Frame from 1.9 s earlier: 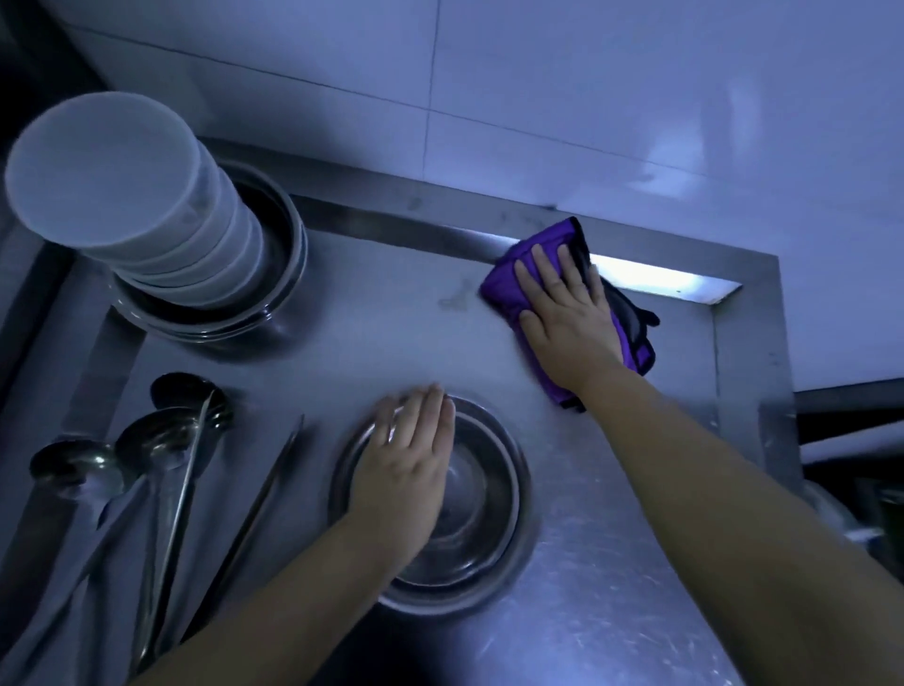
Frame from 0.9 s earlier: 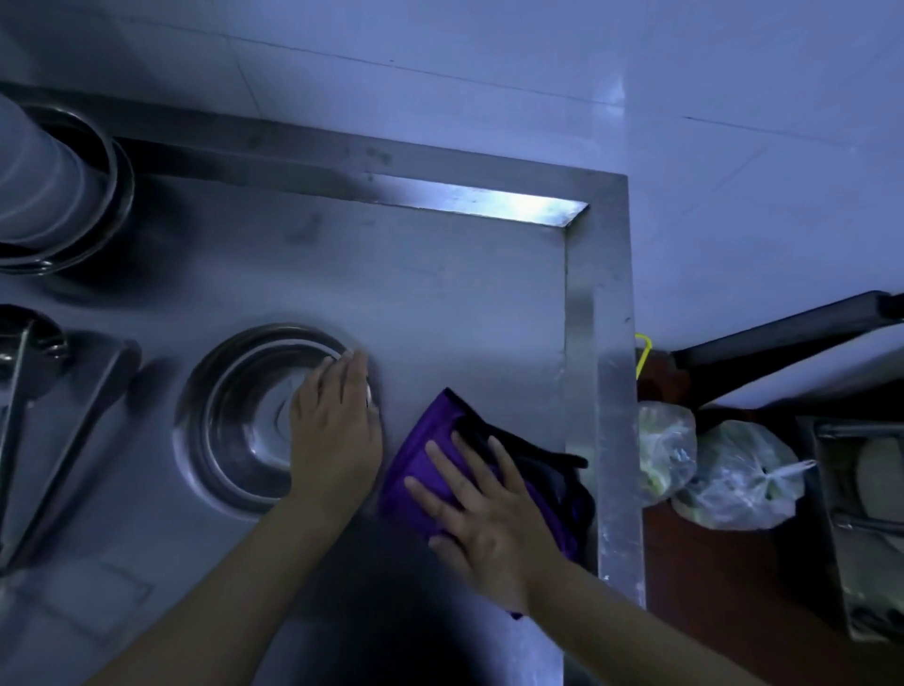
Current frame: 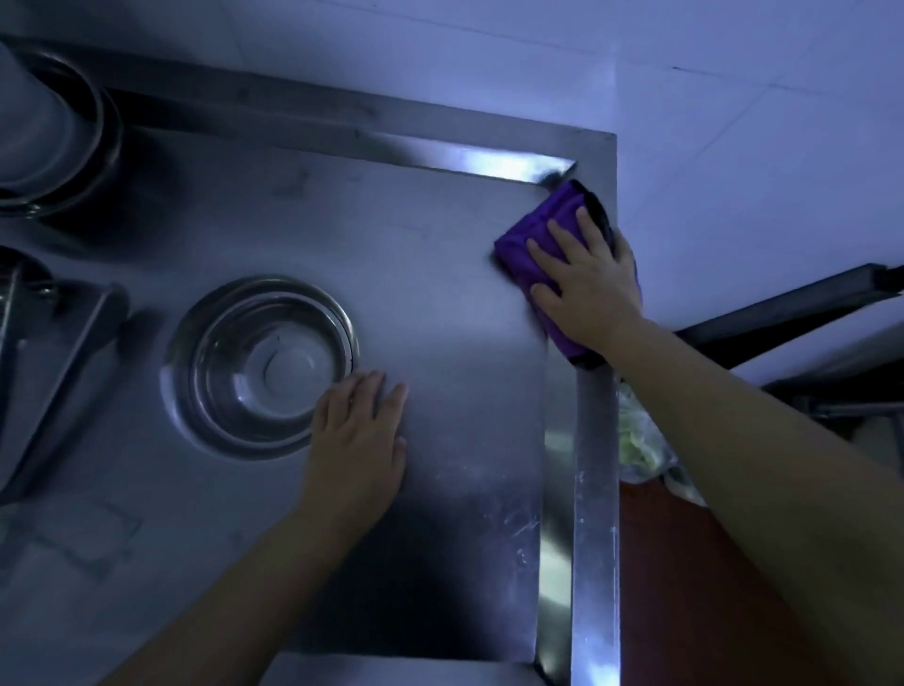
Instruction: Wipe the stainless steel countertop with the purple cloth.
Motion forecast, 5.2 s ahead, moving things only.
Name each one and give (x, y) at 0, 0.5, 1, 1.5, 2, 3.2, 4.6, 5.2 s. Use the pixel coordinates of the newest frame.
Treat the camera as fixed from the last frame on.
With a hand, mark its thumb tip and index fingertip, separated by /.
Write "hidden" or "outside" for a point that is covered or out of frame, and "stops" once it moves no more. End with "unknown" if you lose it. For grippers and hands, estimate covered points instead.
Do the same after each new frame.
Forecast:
purple cloth with black trim: (568, 272) (557, 564) (526, 604) (426, 432) (288, 620) (332, 416) (270, 333) (276, 429)
left hand: (393, 442)/(388, 397) (372, 546)/(384, 483) (316, 589)/(330, 515) (238, 555)/(221, 489) (147, 539)/(131, 497) (203, 487)/(207, 438) (221, 465)/(224, 400) (218, 466)/(209, 397)
right hand: (536, 285)/(533, 244) (524, 587)/(521, 519) (479, 609)/(479, 544) (372, 424)/(381, 372) (220, 681)/(200, 623) (304, 406)/(299, 379) (247, 358)/(237, 359) (251, 406)/(243, 413)

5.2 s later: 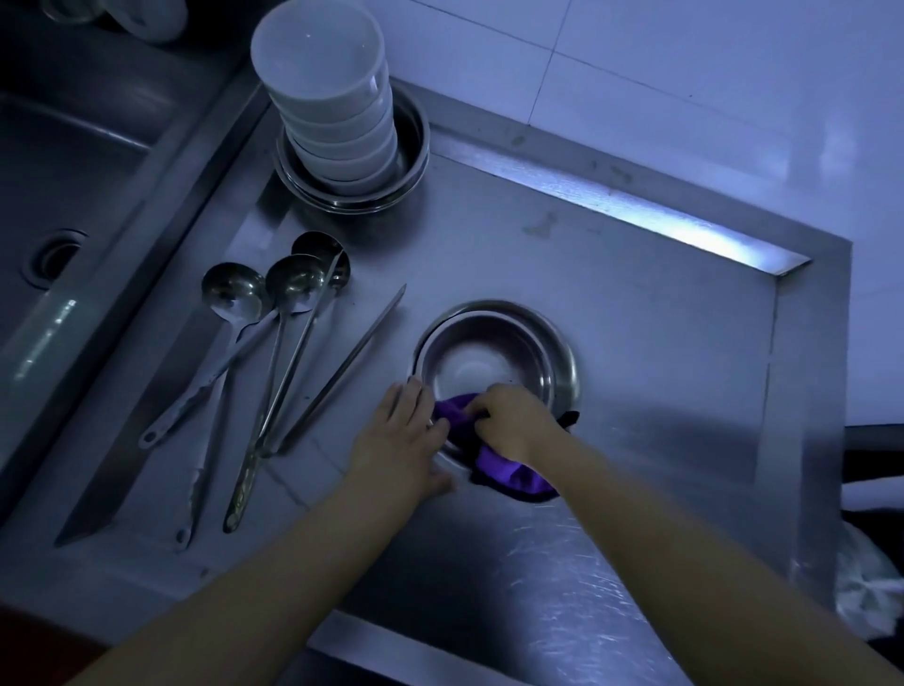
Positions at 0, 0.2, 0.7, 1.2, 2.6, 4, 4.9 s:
purple cloth with black trim: (499, 447) (488, 390) (482, 425) (521, 372) (545, 517) outside outside
left hand: (460, 470)/(450, 403) (461, 471)/(446, 392) (460, 470)/(440, 402) (460, 473)/(453, 409) (446, 504)/(470, 438) outside/(624, 672) outside
right hand: (482, 421)/(465, 424) (503, 364)/(487, 340) (478, 407)/(441, 411) (487, 379)/(463, 348) (568, 505)/(571, 464) outside outside

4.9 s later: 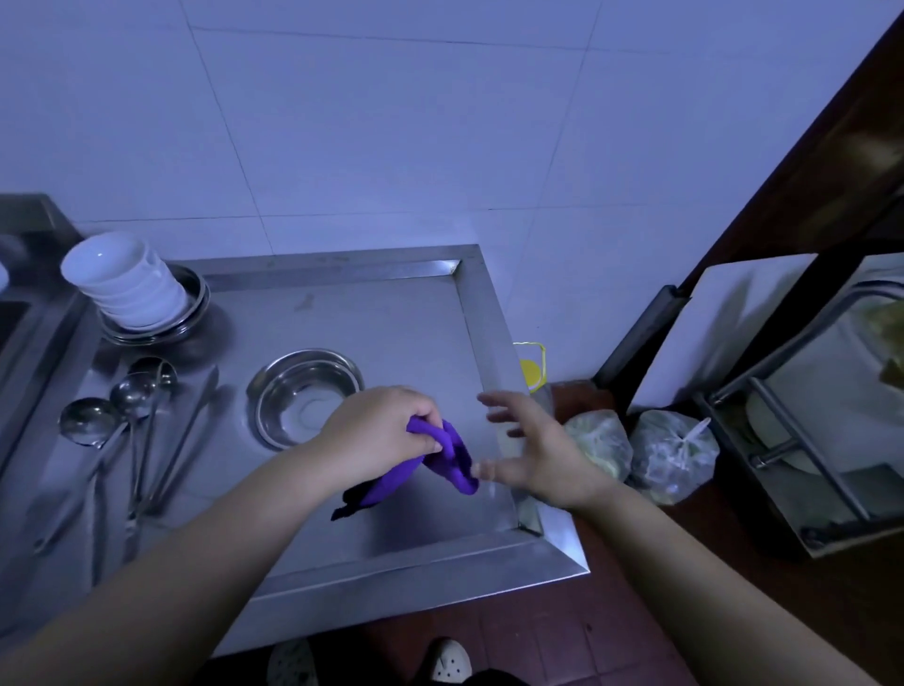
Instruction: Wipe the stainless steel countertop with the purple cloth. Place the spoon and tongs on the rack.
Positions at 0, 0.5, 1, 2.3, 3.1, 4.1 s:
purple cloth with black trim: (412, 463) (492, 430) (511, 510) hidden (295, 440) (295, 440)
bunch of steel ladles: (106, 455) (106, 455) (106, 455) (105, 456) (121, 468) (161, 448)
steel tongs: (162, 441) (162, 441) (162, 441) (167, 438) (184, 449) (252, 438)
left hand: (435, 443)/(434, 434) (472, 435)/(476, 399) (484, 584)/(499, 562) (20, 474)/(30, 484) (59, 497)/(57, 509) (129, 460)/(116, 450)
right hand: (469, 473)/(475, 408) (532, 423)/(519, 407) (556, 567)/(545, 549) (145, 452)/(149, 446) (149, 466)/(156, 456) (227, 447)/(228, 444)

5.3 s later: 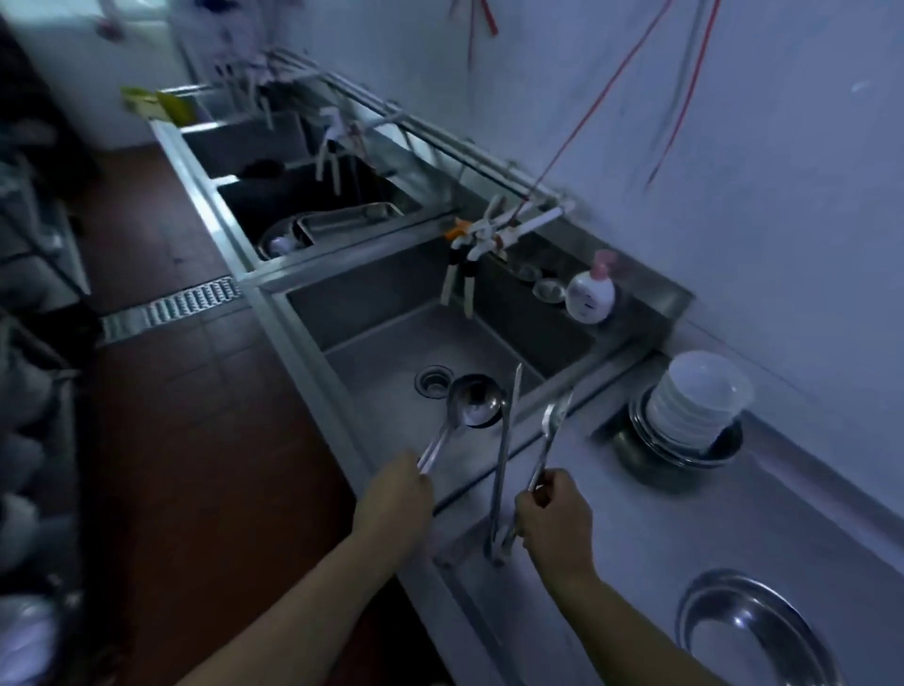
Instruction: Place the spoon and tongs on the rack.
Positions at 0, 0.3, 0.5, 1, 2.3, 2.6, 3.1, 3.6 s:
bunch of steel ladles: (439, 444) (222, 448) outside outside outside outside stops
steel tongs: (523, 464) (337, 425) (146, 414) outside outside outside hidden hidden
left hand: (418, 470)/(417, 475) (189, 495)/(194, 506) outside outside unknown
right hand: (522, 497)/(527, 494) (342, 462)/(347, 453) (156, 447)/(150, 433) outside outside outside outside outside

